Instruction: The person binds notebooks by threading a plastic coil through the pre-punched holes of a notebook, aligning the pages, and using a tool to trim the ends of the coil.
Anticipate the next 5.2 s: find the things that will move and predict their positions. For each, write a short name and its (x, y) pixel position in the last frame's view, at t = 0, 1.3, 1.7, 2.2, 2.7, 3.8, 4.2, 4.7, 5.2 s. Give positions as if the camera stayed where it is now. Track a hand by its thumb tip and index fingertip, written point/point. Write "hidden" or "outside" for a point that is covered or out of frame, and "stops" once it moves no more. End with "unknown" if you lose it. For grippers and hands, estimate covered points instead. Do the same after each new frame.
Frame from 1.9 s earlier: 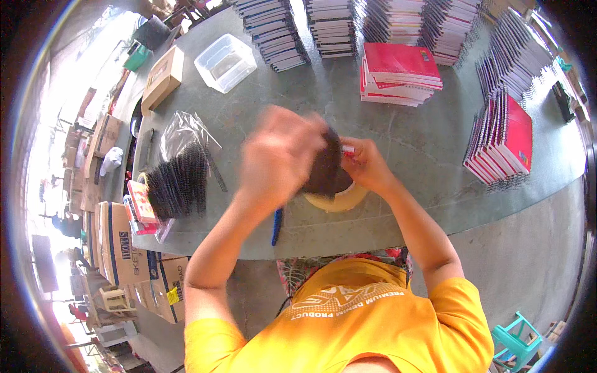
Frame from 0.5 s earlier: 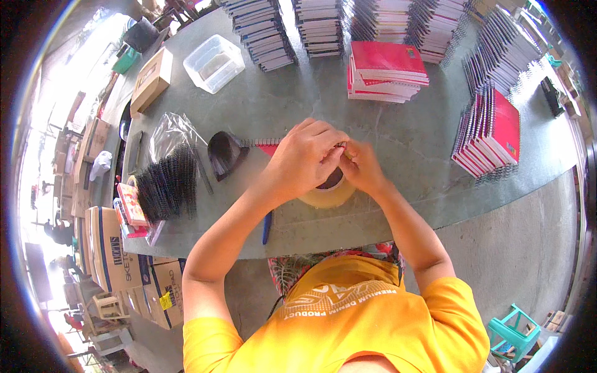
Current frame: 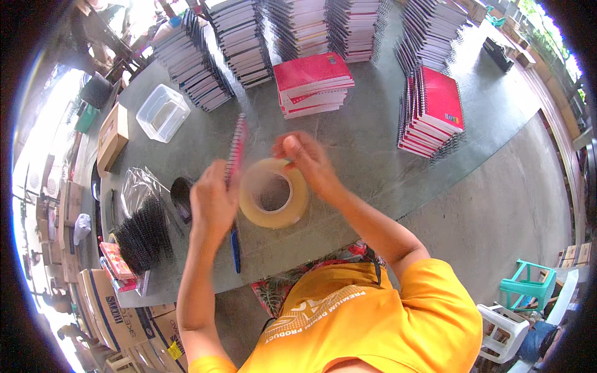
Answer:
black rubber pad: (183, 198) (183, 198) (183, 198) (183, 198) (183, 198) (168, 209) (137, 163) (215, 178) (205, 180)
red notebook: (235, 154) (437, 93) stops
red notebook: (312, 72) (312, 72) (290, 90) (257, 175) (257, 178) (255, 168) (298, 140) (271, 172) (269, 170)
black spiral coil: (236, 142) (420, 87) hidden hidden hidden hidden hidden hidden hidden
black spiral coil: hidden hidden hidden (145, 234) (229, 179) (223, 174) (256, 148) (248, 160) (246, 168)
left hand: (243, 185)/(238, 170) (223, 207)/(221, 198) (181, 223)/(174, 233) (124, 217)/(126, 208) (231, 189)/(224, 181) (225, 178)/(211, 168) (126, 181)/(114, 174) (202, 181)/(189, 154) (187, 172)/(174, 151)
right hand: (280, 149)/(279, 140) (318, 85)/(308, 66) (312, 93)/(293, 81) (264, 165)/(256, 160) (271, 168)/(247, 164) (257, 164)/(247, 151) (311, 126)/(309, 119) (289, 158)/(280, 142) (268, 176)/(262, 163)

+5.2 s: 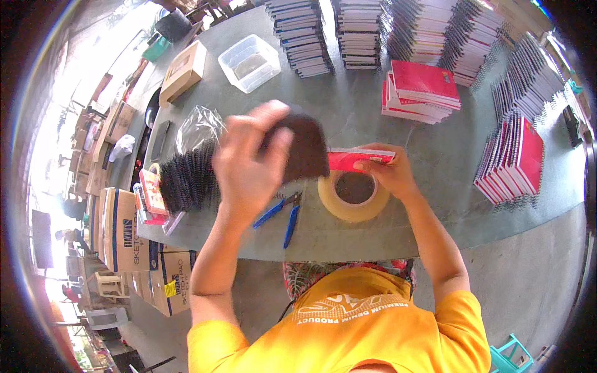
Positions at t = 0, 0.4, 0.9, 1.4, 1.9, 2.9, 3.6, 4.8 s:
black rubber pad: (300, 147) (355, 243) (312, 151) (325, 142) (355, 151) (252, 145) stops
red notebook: (359, 159) (347, 148) (353, 155) (365, 155) (376, 158) (344, 149) (338, 153) (527, 153)
black spiral coil: (336, 149) (290, 146) (338, 144) (352, 147) (341, 144) (317, 139) (310, 144) (515, 143)
black spiral coil: hidden (245, 196) (245, 196) (245, 196) (245, 196) (245, 196) (245, 196) (266, 200)
left hand: (286, 132)/(282, 106) (352, 231)/(361, 214) (302, 150)/(303, 133) (324, 145)/(332, 125) (339, 132)/(342, 111) (370, 155)/(377, 136) (372, 161)/(377, 150) (260, 183)/(262, 174)
right hand: (356, 165)/(353, 150) (351, 158)/(348, 145) (355, 159)/(352, 147) (354, 166)/(350, 149) (362, 168)/(349, 148) (363, 155)/(360, 151) (360, 159)/(356, 147) (465, 120)/(469, 97)

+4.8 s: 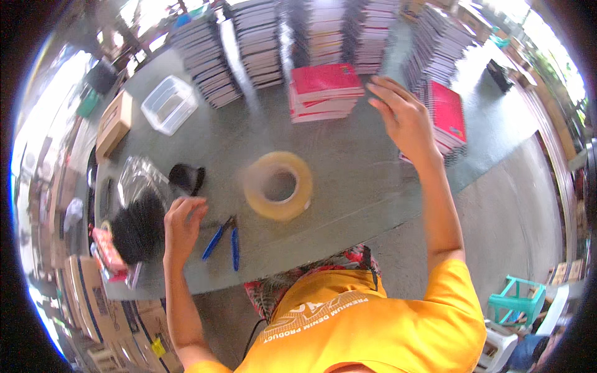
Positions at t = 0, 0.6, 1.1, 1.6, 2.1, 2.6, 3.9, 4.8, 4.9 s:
red notebook: (326, 79) (302, 112) (268, 175) (267, 178) (266, 176) (262, 179) stops
black spiral coil: (207, 225) (207, 208) (207, 194) (165, 194) (161, 224) hidden (166, 245) stops
black spiral coil: hidden hidden hidden hidden hidden (153, 188) (237, 181) stops
left hand: (201, 211)/(200, 202) (205, 214)/(205, 204) (208, 201)/(205, 191) (142, 173)/(139, 174) (146, 202)/(142, 205) (172, 192)/(172, 191) (238, 191)/(234, 180) (234, 191)/(231, 186) (235, 192)/(231, 189)
right hand: (376, 103)/(376, 81) (318, 106)/(298, 93) (267, 169)/(259, 163) (264, 176)/(254, 170) (266, 173)/(258, 168) (265, 169)/(258, 164) (261, 168)/(258, 163) (258, 176)/(254, 171) (254, 175)/(252, 170)

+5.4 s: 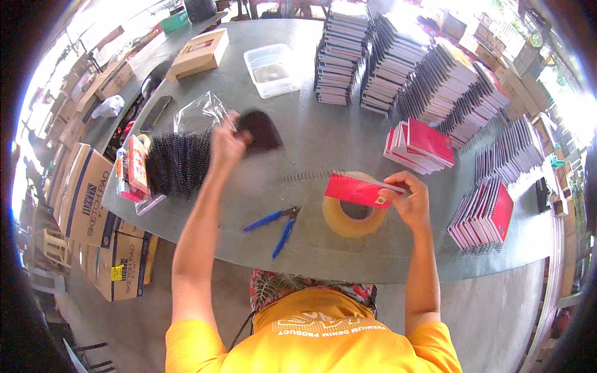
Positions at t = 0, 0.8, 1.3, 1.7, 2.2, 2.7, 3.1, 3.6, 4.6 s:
black rubber pad: (258, 132) (312, 156) (346, 165) (364, 200) (369, 205) (262, 167) (257, 169) stops
red notebook: (360, 190) (354, 181) (367, 189) (377, 188) (380, 189) (363, 182) (360, 189) (341, 177) (510, 203)
black spiral coil: (310, 175) (326, 169) (347, 181) (330, 163) (338, 164) (350, 173) (360, 182) (325, 166) (495, 188)
left hand: (246, 135)/(237, 116) (295, 147)/(304, 125) (329, 151)/(339, 129) (347, 192)/(365, 179) (359, 196)/(378, 185) (252, 148)/(248, 132) (352, 179)/(371, 163) (376, 200)/(387, 192) (346, 201)/(355, 188)
right hand: (378, 192)/(383, 182) (361, 186)/(360, 176) (357, 196)/(356, 184) (357, 195)/(353, 180) (360, 193)/(356, 178) (369, 186)/(359, 175) (357, 193)/(354, 185) (355, 196)/(353, 188) (511, 210)/(518, 201)

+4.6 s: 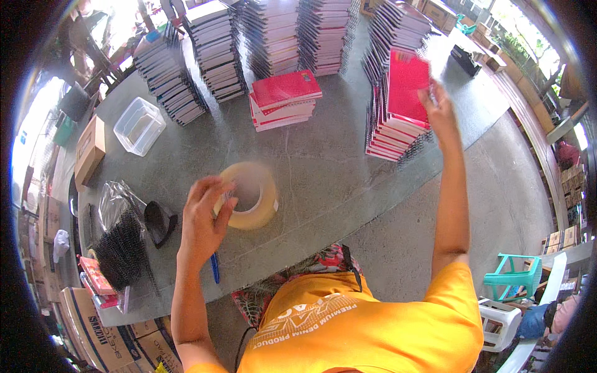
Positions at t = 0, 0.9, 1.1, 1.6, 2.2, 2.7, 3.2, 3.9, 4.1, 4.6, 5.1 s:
black rubber pad: (159, 224) (147, 221) (159, 201) stops
red notebook: (285, 90) (294, 87) (275, 90) (235, 183) (226, 185) (226, 192) (228, 193) (227, 193) (230, 194) (224, 192) (223, 191)
blue-handled cutting pliers: (215, 265) (215, 265) (215, 265) (215, 265) (215, 265) (215, 265) (215, 265) (215, 265) (215, 265) (206, 248) (183, 225)
black spiral coil: hidden hidden hidden (128, 225) (154, 214) (197, 198) (201, 202) (203, 196) (202, 201) (184, 211) (192, 200)
left hand: (228, 202)/(226, 186) (153, 232)/(146, 227) (174, 221)/(168, 217) (142, 212)/(139, 220) (116, 207)/(119, 200) (199, 205)/(192, 195) (197, 209)/(192, 199) (199, 205)/(195, 201) (201, 208)/(195, 200) (225, 261)/(208, 238) (191, 245)/(182, 223)
right hand: (421, 90)/(426, 77) (295, 104)/(287, 93) (294, 106)/(280, 95) (237, 180)/(230, 176) (223, 180)/(219, 176) (228, 187)/(216, 185) (221, 193)/(215, 187) (218, 200)/(213, 189) (223, 198)/(216, 191) (205, 194)/(208, 188) (204, 194)/(204, 183)

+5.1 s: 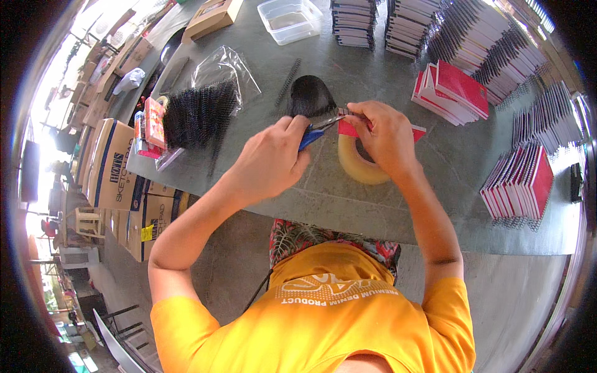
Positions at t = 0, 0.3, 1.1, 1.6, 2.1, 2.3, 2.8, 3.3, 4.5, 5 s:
black rubber pad: (311, 96) (311, 96) (311, 96) (263, 82) (330, 87) (359, 95) (356, 117) (366, 135) (382, 93) (382, 108)
red notebook: (364, 130) (366, 128) (377, 128) (385, 122) (381, 129) (385, 132) (390, 132) (391, 137) (393, 139) (400, 139)
blue-handled cutting pliers: (313, 132) (316, 125) (302, 182) stops
black spiral coil: (328, 115) (325, 110) (328, 101) (319, 96) (354, 111) hidden hidden hidden hidden hidden
left hand: (296, 155)/(301, 128) (301, 142)/(300, 113) (306, 136)/(292, 124) (248, 91)/(245, 86) (321, 99)/(331, 69) (329, 90)/(341, 65) (334, 100)/(341, 80) (347, 110)/(355, 89) (368, 110)/(381, 91) (349, 91)/(348, 73)
right hand: (346, 119)/(351, 108) (343, 121)/(348, 112) (390, 125)/(395, 114) (391, 126)/(392, 116) (386, 135)/(387, 123) (385, 136)/(385, 124) (384, 139)/(383, 125) (381, 138)/(380, 126) (380, 145)/(378, 126) (382, 145)/(383, 126)

